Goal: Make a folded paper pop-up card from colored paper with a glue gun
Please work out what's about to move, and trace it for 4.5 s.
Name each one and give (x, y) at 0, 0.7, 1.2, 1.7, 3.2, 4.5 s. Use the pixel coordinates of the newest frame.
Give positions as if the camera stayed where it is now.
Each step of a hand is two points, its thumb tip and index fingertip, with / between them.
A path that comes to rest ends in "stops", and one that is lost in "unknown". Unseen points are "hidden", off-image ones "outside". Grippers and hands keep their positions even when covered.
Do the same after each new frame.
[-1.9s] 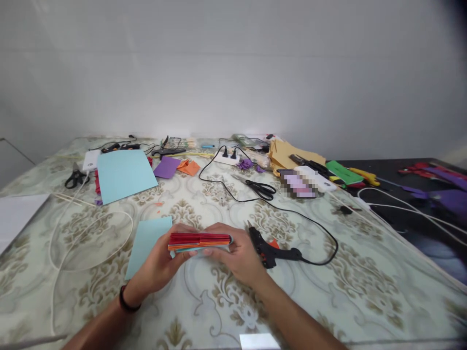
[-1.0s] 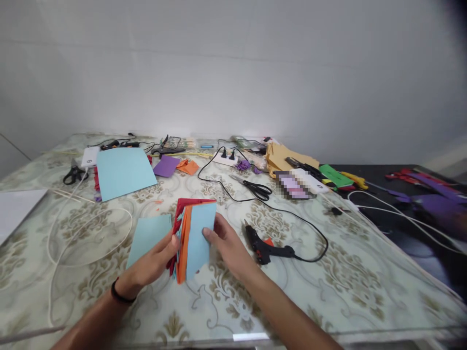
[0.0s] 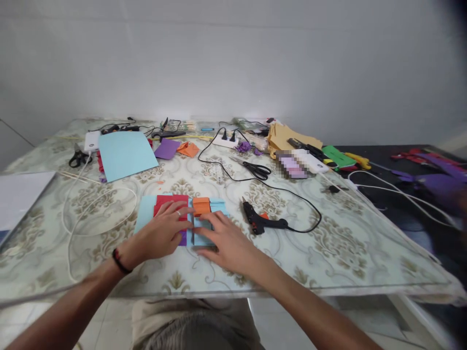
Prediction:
light blue pop-up card with multicolored folds: (191, 222) (190, 218) (189, 221) (189, 221) (173, 226) (176, 225)
left hand: (176, 232)/(192, 233) (177, 234)/(170, 220) (185, 235)/(190, 210) (167, 205)/(157, 190) (146, 252)/(153, 246) (165, 236)/(178, 229)
right hand: (198, 248)/(193, 232) (208, 234)/(205, 222) (198, 243)/(195, 225) (218, 218)/(217, 203) (207, 247)/(201, 240) (250, 215)/(245, 206)

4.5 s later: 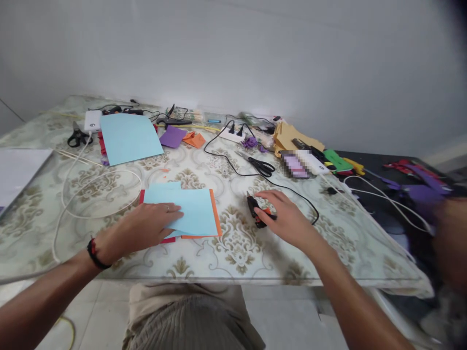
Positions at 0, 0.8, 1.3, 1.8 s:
light blue pop-up card with multicolored folds: (182, 213) (178, 200) (177, 204) (168, 199)
black and orange glue gun: (258, 212) (261, 202) (179, 198) (174, 199)
left hand: (171, 223)/(183, 217) (170, 154)/(171, 155) (174, 153)/(178, 155) (168, 156)/(166, 160)
right hand: (256, 208)/(252, 199) (247, 204)/(252, 207) (169, 200)/(174, 204) (168, 203)/(172, 203)

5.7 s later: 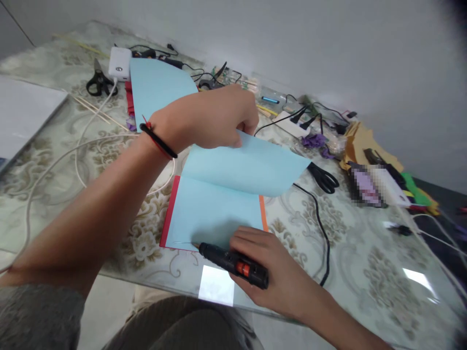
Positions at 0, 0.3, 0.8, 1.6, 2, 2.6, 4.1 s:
black and orange glue gun: (235, 264) (254, 266) (255, 267) (294, 276) (305, 278) (297, 230) (303, 270)
left hand: (235, 142)/(237, 145) (237, 141)/(240, 143) (238, 143)/(239, 144) (243, 134)/(233, 131) (243, 134)/(230, 131) (240, 132)/(230, 131) (245, 131)/(233, 130)
right hand: (233, 266)/(247, 270) (250, 268)/(265, 276) (248, 267)/(267, 278) (283, 272)/(295, 285) (295, 276)/(303, 287) (281, 233)/(298, 245) (292, 267)/(310, 285)

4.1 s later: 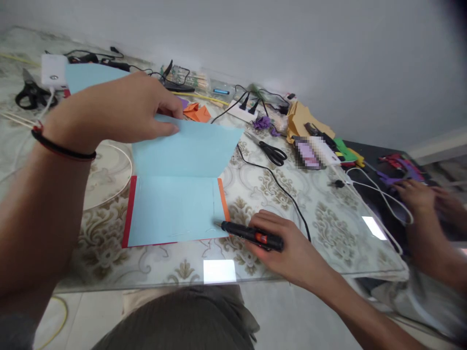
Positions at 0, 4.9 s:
black and orange glue gun: (254, 235) (231, 184)
right hand: (246, 235)/(259, 246) (218, 191)/(228, 195)

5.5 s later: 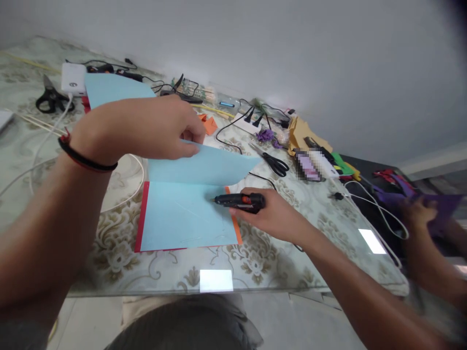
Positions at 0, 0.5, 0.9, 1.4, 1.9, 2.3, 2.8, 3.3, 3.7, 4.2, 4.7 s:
light blue pop-up card with multicolored folds: (188, 201) (203, 209) (214, 229) (211, 218) (195, 217) stops
black and orange glue gun: (242, 201) (256, 205) (303, 209) (284, 209) stops
left hand: (195, 147)/(187, 154) (185, 160)/(175, 167) (191, 213)/(184, 214) (194, 216)/(203, 186) (194, 234)/(189, 194) (187, 229)/(182, 192) (179, 225)/(179, 192) (158, 225)/(170, 191) (175, 235)/(174, 196) (177, 228)/(178, 184) (218, 240)/(223, 204)
right hand: (230, 207)/(240, 210) (255, 214)/(244, 212) (304, 201)/(294, 213) (253, 210)/(240, 188) (200, 226)/(199, 199) (201, 222)/(201, 194) (203, 222)/(201, 197) (217, 229)/(211, 197) (203, 233)/(204, 202) (239, 202)/(233, 182) (223, 214)/(215, 193)

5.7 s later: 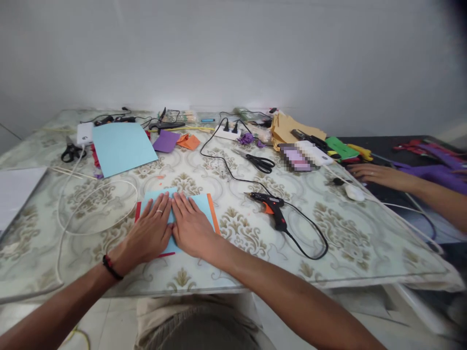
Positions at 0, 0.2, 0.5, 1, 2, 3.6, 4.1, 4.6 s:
black and orange glue gun: (273, 206) (273, 206) (273, 206) (273, 206) (272, 205) hidden hidden (268, 196)
left hand: (169, 223)/(173, 200) (170, 223)/(173, 200) (169, 223)/(167, 200) (172, 229)/(175, 205) (204, 217)/(213, 219) unknown
right hand: (172, 223)/(173, 200) (172, 222)/(171, 199) (181, 220)/(182, 198) (175, 224)/(174, 202) (286, 206)/(281, 205) (214, 127)/(215, 123) unknown

